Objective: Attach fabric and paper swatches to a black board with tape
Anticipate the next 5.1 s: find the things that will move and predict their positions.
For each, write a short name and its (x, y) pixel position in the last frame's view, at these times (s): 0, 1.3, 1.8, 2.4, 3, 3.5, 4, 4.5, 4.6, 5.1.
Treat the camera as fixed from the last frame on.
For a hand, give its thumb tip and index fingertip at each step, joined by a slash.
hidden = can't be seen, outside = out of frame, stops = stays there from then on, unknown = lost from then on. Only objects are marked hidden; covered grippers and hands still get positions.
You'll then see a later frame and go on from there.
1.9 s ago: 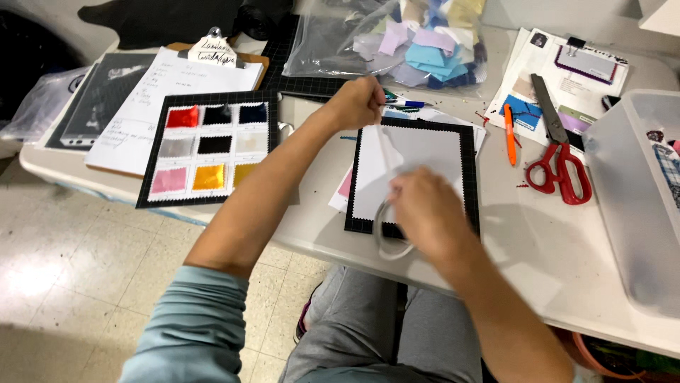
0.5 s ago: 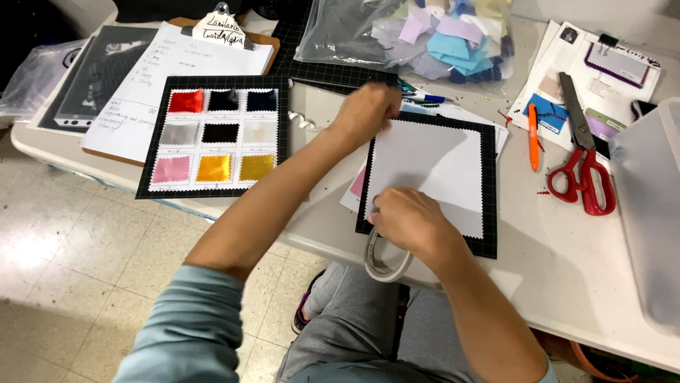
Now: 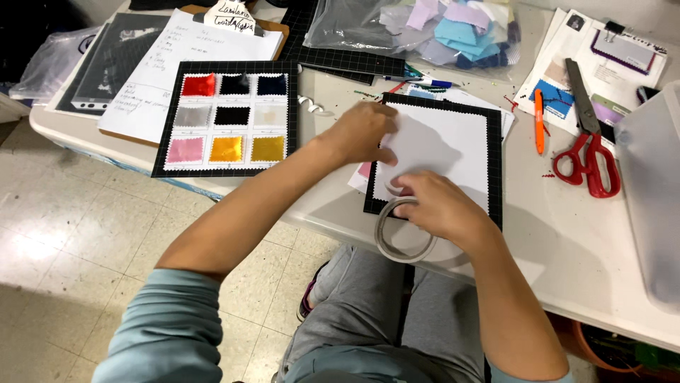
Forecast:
roll of double-sided tape: (406, 230) (498, 169) (512, 184) (486, 232) (486, 248) (485, 244) (497, 230) (507, 255) (555, 242) (563, 202)
left hand: (392, 162)/(393, 135) (442, 138)/(441, 134) (480, 123)/(478, 127) (467, 121)/(466, 121) (469, 122)/(468, 120) (473, 121)/(471, 114) (463, 191)/(469, 177) (459, 198)/(462, 181) (459, 201)/(461, 178) (470, 193)/(476, 170)
right hand: (398, 206)/(394, 187) (505, 144)/(513, 133) (513, 153)/(525, 141) (486, 193)/(484, 218) (484, 204)/(486, 224) (473, 202)/(479, 215) (491, 204)/(478, 197) (515, 230)/(499, 222) (553, 218)/(545, 213) (503, 157)/(504, 154)

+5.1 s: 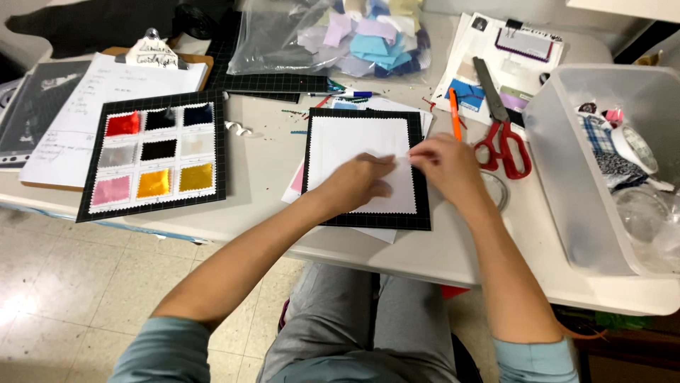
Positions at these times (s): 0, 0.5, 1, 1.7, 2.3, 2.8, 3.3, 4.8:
left hand: (390, 196)/(394, 173) (373, 228)/(383, 214) (372, 234)/(383, 217) (373, 230)/(383, 215) (372, 230)/(382, 216) (373, 231)/(382, 216) (373, 230)/(382, 216) (370, 230)/(378, 221)
right hand: (417, 159)/(416, 156) (394, 205)/(396, 205) (394, 208)/(398, 215) (394, 206)/(395, 213) (395, 210)/(395, 217) (394, 211)/(394, 217) (390, 211)/(393, 216) (414, 104)/(412, 103)

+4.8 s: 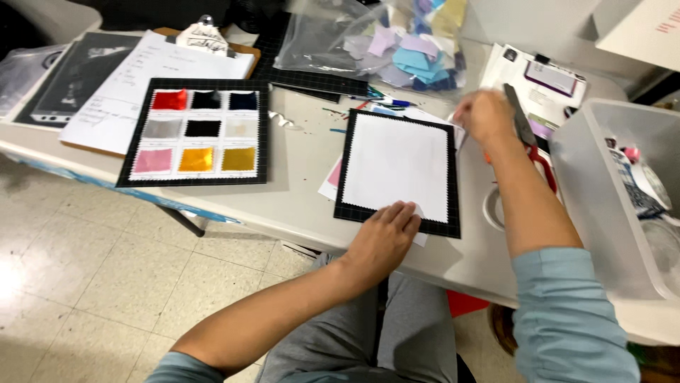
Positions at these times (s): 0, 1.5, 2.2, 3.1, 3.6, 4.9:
white tape backing strip: (454, 117) (298, 138) stops
white tape backing strip: hidden hidden hidden (365, 189) (383, 99) (310, 135)
left hand: (410, 229)/(418, 221) (371, 235)/(354, 208) (368, 235)/(354, 210) (367, 233)/(353, 208) (369, 229)/(352, 209) (339, 224)/(342, 218)
right hand: (453, 118)/(451, 117) (354, 194)/(363, 196) (353, 197)/(361, 198) (354, 192)/(360, 194) (405, 75)/(399, 76) (379, 206)/(365, 186)

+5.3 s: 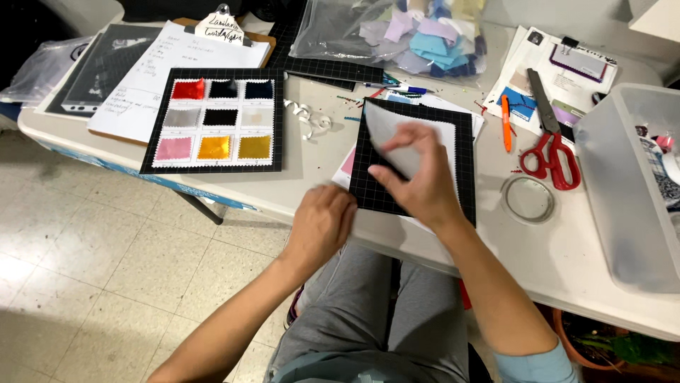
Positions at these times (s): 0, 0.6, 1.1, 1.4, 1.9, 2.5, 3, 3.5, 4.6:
white swatch card with purple, blue and green fabrics: (410, 147) (463, 107) (435, 140) (424, 152) (424, 160) stops
left hand: (357, 202)/(356, 198) (405, 130)/(409, 131) (385, 121)/(377, 120) (379, 134)/(370, 129) (379, 143)/(371, 136) (379, 143)/(372, 135) (377, 143)/(370, 133) (376, 143)/(365, 129) (376, 143)/(366, 129)
right hand: (376, 166)/(399, 142) (521, 125)/(561, 111) (489, 146)/(490, 146) (475, 165)/(476, 161) (471, 176)/(478, 163) stops

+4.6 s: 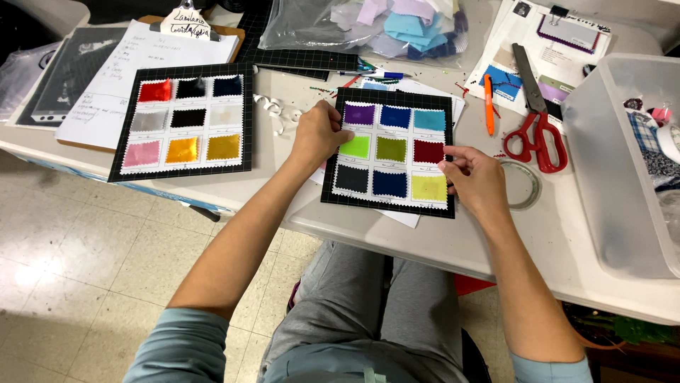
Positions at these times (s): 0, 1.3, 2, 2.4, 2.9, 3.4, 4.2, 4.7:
left hand: (346, 134)/(335, 120) (349, 137)/(338, 121) (348, 137)/(338, 121) (348, 137)/(338, 122) (346, 136)/(340, 121) (386, 145)/(379, 116) (394, 143)/(395, 114) (389, 170)/(386, 136)
right hand: (443, 168)/(445, 152) (443, 169)/(441, 152) (442, 169)/(440, 153) (443, 169)/(441, 154) (442, 164)/(441, 154) (389, 139)/(399, 110) (402, 141)/(407, 110) (395, 167)/(404, 135)

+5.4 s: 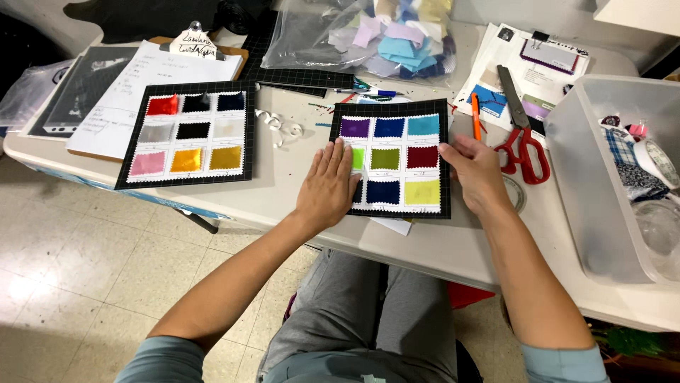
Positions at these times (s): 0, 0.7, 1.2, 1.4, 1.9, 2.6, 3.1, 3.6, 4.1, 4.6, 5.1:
white swatch card with purple, blue and green fabrics: (386, 161) (392, 137) (388, 165) stops
black gridded board: (387, 159) (392, 131) (386, 165) stops
left hand: (360, 175)/(349, 149) (363, 104)/(359, 102) (370, 128)/(378, 112) (380, 134)/(387, 130) (376, 130)/(386, 126) (379, 130)/(385, 129) (378, 131)/(384, 129) (368, 126)/(380, 127) (367, 122)/(382, 121) (370, 128)/(383, 131) (367, 114)/(380, 111)
right hand: (434, 145)/(455, 137) (450, 107)/(456, 104) (408, 136)/(400, 134) (402, 144)/(398, 142) (424, 129)/(408, 134) (399, 136)/(405, 143) (398, 135)/(403, 140) (406, 131)/(394, 141) (434, 138)/(407, 144) (440, 133)/(415, 128) (425, 131)/(417, 124)

